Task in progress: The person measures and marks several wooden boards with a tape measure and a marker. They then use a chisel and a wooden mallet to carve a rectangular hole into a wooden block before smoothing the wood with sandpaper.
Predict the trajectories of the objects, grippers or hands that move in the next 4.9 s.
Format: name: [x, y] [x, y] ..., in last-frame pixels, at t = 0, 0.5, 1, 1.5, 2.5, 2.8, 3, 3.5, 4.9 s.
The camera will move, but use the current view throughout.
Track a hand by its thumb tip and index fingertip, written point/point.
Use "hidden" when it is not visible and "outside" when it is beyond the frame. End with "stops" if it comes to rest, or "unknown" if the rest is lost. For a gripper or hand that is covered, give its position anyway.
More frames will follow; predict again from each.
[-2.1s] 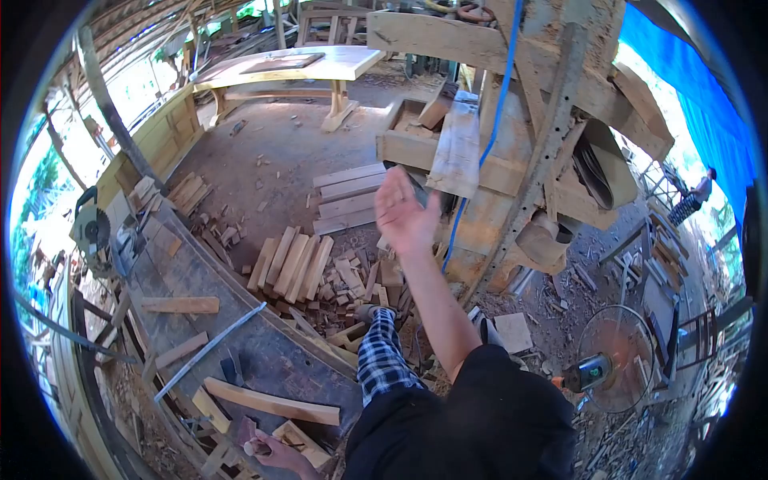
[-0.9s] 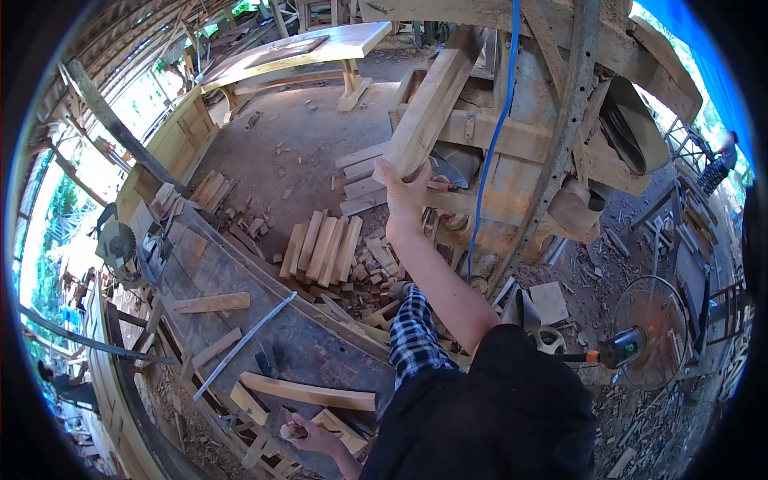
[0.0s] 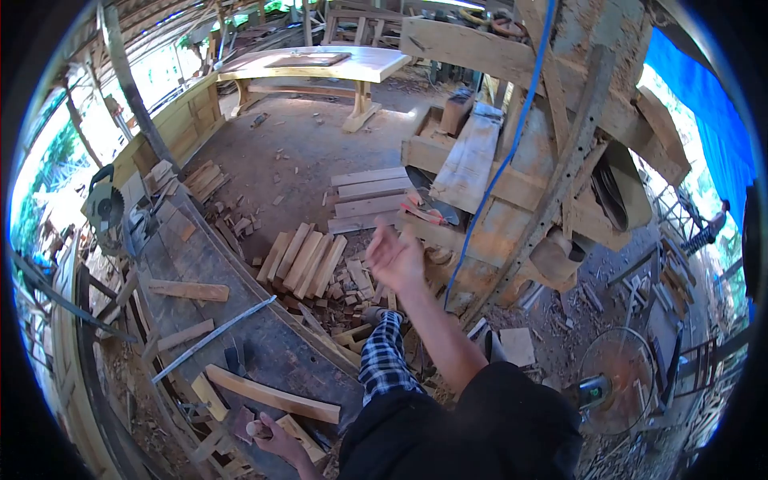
long curved wooden slat: [272, 397] [252, 394] [266, 397] [257, 360] [215, 432] [228, 421] [248, 398] [251, 381] [216, 411]
wooden-handled chisel: [258, 430] [261, 462] [259, 474] [251, 463] [245, 438] [246, 426] [239, 451] [233, 442] [268, 409]
left hand: [258, 415]/[259, 418] [256, 448]/[265, 452] [250, 458]/[251, 461] [253, 449]/[246, 448] [249, 427]/[244, 429] [248, 416]/[240, 417] [239, 437]/[232, 439] [234, 431]/[230, 434] [273, 403]/[261, 406]
right hand: [406, 227]/[382, 221] [316, 431]/[295, 417] [304, 412]/[270, 389] [310, 384]/[303, 363] [273, 427]/[222, 411] [289, 423]/[241, 404] [283, 407]/[278, 396] [300, 409]/[287, 395] [281, 420]/[239, 404]

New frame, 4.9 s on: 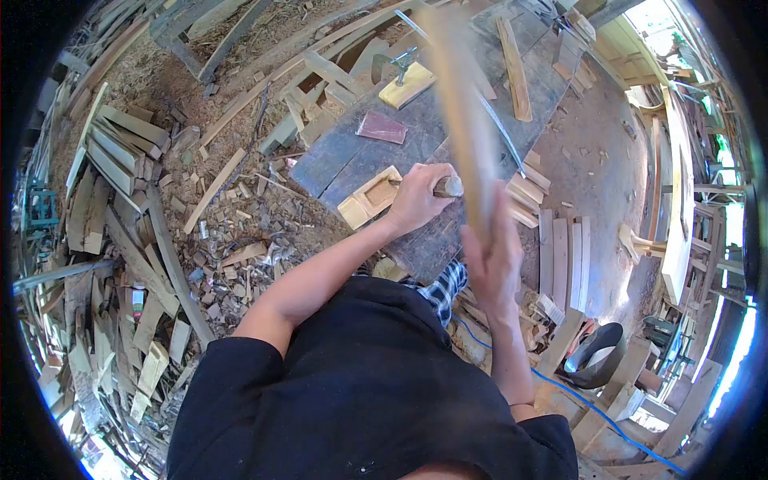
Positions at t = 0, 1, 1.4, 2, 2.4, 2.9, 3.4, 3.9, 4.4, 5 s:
long curved wooden slat: [470, 132] [490, 169] [529, 116] [437, 138] [471, 152] [465, 152] [456, 150] [481, 147] [453, 146] [440, 152]
wooden-handled chisel: [444, 187] [381, 134] [415, 165] [416, 171] [375, 135] [419, 176] [435, 200] [386, 143] [399, 159] [419, 192]
left hand: [453, 194]/[449, 180] [410, 123]/[402, 138] [443, 161]/[429, 170] [448, 174]/[438, 173] [405, 129]/[392, 138] [444, 184]/[427, 180] [448, 205]/[439, 193] [419, 144]/[409, 155] [423, 161]/[412, 169] [437, 200]/[432, 189]
right hand: [465, 229]/[500, 183] [472, 243]/[506, 207] [479, 234]/[530, 189] [446, 233]/[477, 183] [455, 234]/[489, 195] [453, 237]/[485, 199] [450, 250]/[487, 207] [456, 239]/[497, 202] [444, 246]/[485, 200] [431, 250]/[469, 206]

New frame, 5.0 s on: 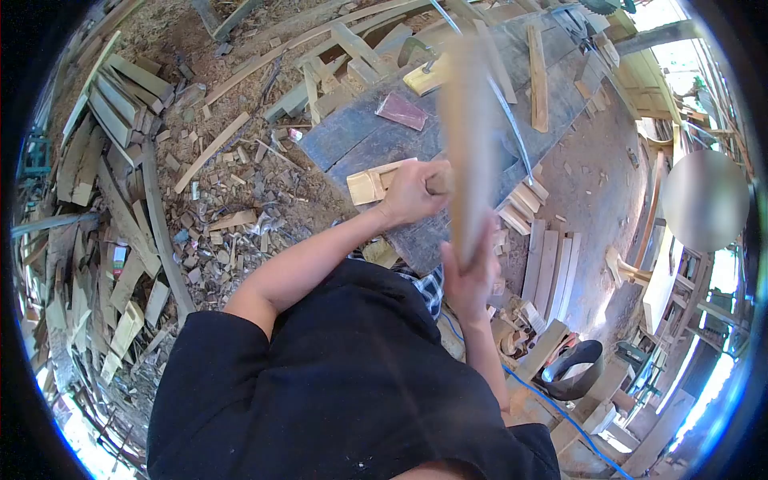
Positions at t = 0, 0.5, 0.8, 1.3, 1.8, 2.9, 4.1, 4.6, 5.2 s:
long curved wooden slat: [470, 146] [485, 159] [478, 162] [487, 167] [491, 171] [480, 158] [506, 127] [524, 163] [501, 153]
wooden-handled chisel: [438, 182] [403, 113] [415, 126] [404, 119] [443, 164] [369, 120] [441, 155] [399, 121] [432, 152]
left hand: [455, 194]/[451, 182] [424, 117]/[416, 103] [428, 139]/[425, 120] [439, 131]/[421, 126] [467, 170]/[451, 158] [396, 98]/[387, 106] [462, 156]/[446, 154] [430, 119]/[420, 130] [452, 158]/[441, 162]
right hand: [444, 243]/[491, 205] [456, 238]/[502, 207] [454, 240]/[499, 209] [459, 242]/[507, 213] [461, 244]/[508, 217] [459, 240]/[503, 201] [470, 243]/[525, 201] [481, 243]/[522, 215] [472, 243]/[519, 207]

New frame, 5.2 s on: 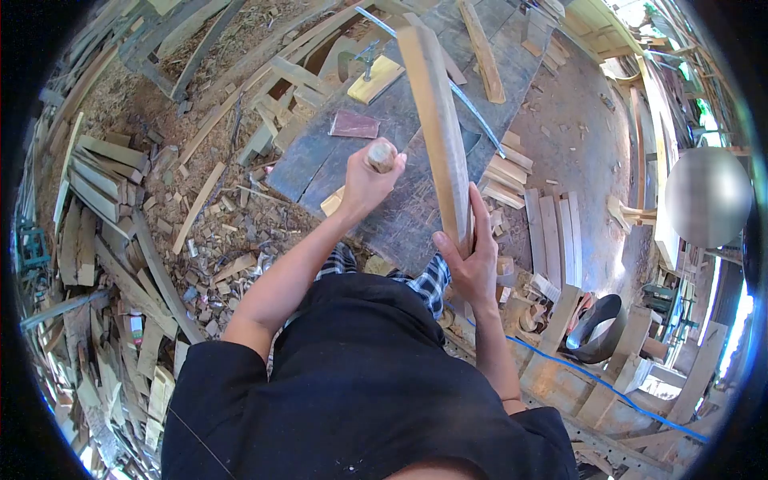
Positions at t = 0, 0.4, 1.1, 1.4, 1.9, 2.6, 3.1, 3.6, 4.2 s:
long curved wooden slat: [443, 138] [395, 138] [439, 150] [435, 153] [448, 114] [412, 137] [432, 147] [430, 117] [431, 125]
wooden-handled chisel: [382, 157] [363, 149] [331, 135] [363, 146] [385, 161] [374, 146] [368, 144] [379, 152] [412, 174]
left hand: [403, 157]/[393, 164] [418, 178]/[416, 162] [361, 128]/[353, 139] [393, 145]/[384, 154] [408, 160]/[397, 165] [402, 148]/[395, 151] [399, 139]/[390, 151] [401, 153]/[395, 159] [431, 179]/[426, 168]
right hand: [438, 234]/[477, 185] [424, 230]/[451, 171] [439, 231]/[473, 187] [436, 232]/[472, 187] [427, 225]/[480, 164] [425, 232]/[458, 178] [433, 231]/[470, 185] [430, 219]/[470, 163] [430, 222]/[471, 169]

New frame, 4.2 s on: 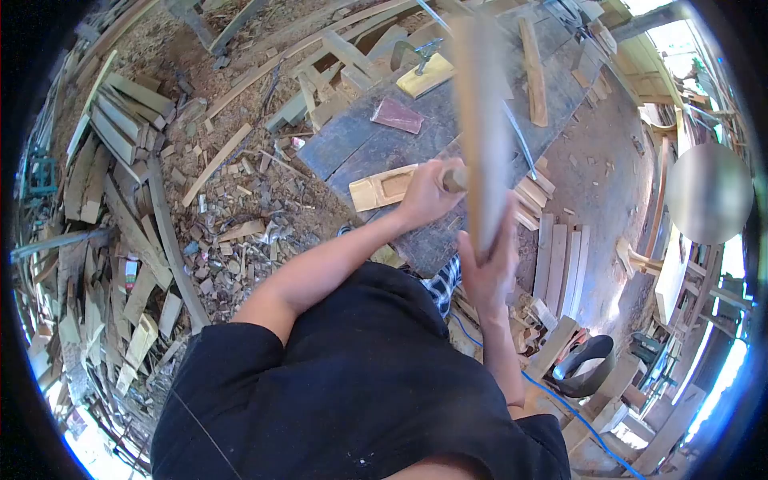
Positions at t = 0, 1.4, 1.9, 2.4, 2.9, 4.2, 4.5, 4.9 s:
long curved wooden slat: [486, 138] [448, 152] [526, 162] [504, 162] [503, 163] [484, 152] [482, 142] [434, 133]
wooden-handled chisel: [451, 180] hidden [458, 164] [420, 127] [430, 146] [429, 151] [427, 152] [423, 164]
left hand: [469, 189]/[466, 177] [461, 167]/[459, 160] [478, 177]/[471, 171] [451, 137]/[437, 139] [461, 157]/[440, 157] [459, 160]/[452, 162] [456, 161]/[449, 165] [457, 170]/[457, 162]
right hand: [464, 232]/[515, 191] [455, 238]/[493, 194] [481, 243]/[531, 216] [474, 240]/[520, 211] [472, 237]/[518, 209] [464, 230]/[507, 197] [463, 221]/[508, 186] [458, 224]/[494, 168]

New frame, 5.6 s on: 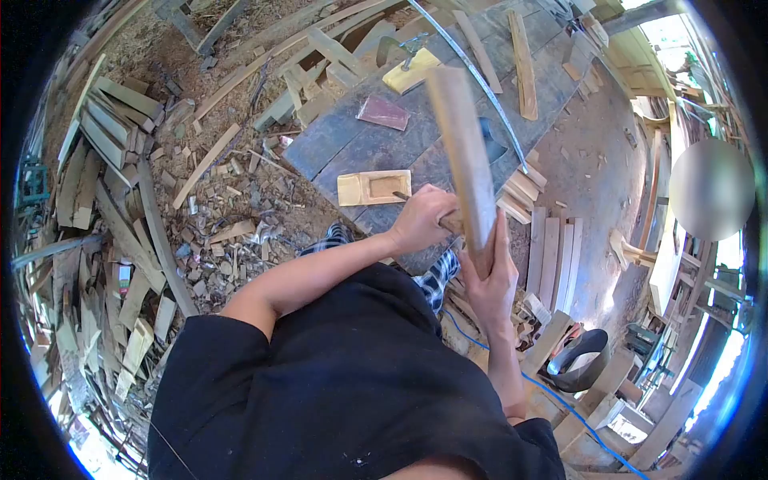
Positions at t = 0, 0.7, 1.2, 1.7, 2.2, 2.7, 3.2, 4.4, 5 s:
long curved wooden slat: [468, 166] [471, 161] [474, 137] [467, 142] [486, 159] [481, 170] [482, 137] [496, 156] [497, 146]
wooden-handled chisel: [442, 217] [417, 140] [420, 146] [435, 180] [432, 148] [391, 116] [413, 138] [389, 110] [432, 173]
left hand: [460, 221]/[464, 205] [446, 143]/[439, 150] [450, 150]/[441, 159] [454, 187]/[453, 175] [452, 157]/[448, 151] [423, 111]/[411, 125] [441, 139]/[428, 146] [420, 106]/[412, 119] [454, 172]/[442, 171]
right hand: [463, 254]/[501, 209] [454, 249]/[497, 207] [456, 234]/[504, 188] [453, 238]/[495, 192] [462, 243]/[513, 207] [456, 249]/[502, 214] [450, 233]/[503, 183] [465, 230]/[512, 196] [457, 242]/[532, 198]

